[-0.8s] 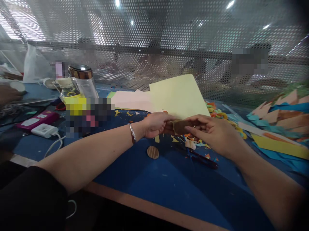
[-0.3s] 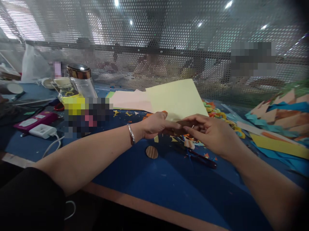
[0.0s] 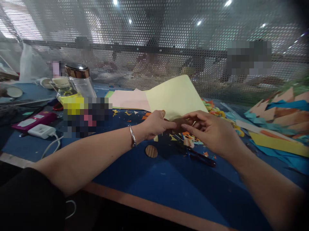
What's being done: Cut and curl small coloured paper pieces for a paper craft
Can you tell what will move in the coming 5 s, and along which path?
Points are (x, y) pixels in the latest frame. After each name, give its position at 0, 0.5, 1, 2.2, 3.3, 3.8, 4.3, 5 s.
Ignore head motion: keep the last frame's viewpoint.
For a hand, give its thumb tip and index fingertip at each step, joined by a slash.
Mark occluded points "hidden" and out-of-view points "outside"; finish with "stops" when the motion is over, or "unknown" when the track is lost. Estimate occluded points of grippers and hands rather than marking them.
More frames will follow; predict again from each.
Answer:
pale yellow paper sheet: (176, 101) (176, 103) (173, 101) (172, 102) (166, 104) (165, 104) (167, 105) (175, 101)
round brown cardboard template: (179, 124) (172, 118) (172, 118) (176, 118) (179, 117) (181, 120) (180, 123) (180, 123)
dark-handled scissors: (196, 155) (196, 155) (195, 154) hidden (198, 128) (199, 128) (198, 129) (196, 130)
right hand: (181, 124)/(182, 120) (187, 139)/(192, 144) (192, 153)/(192, 153) unknown

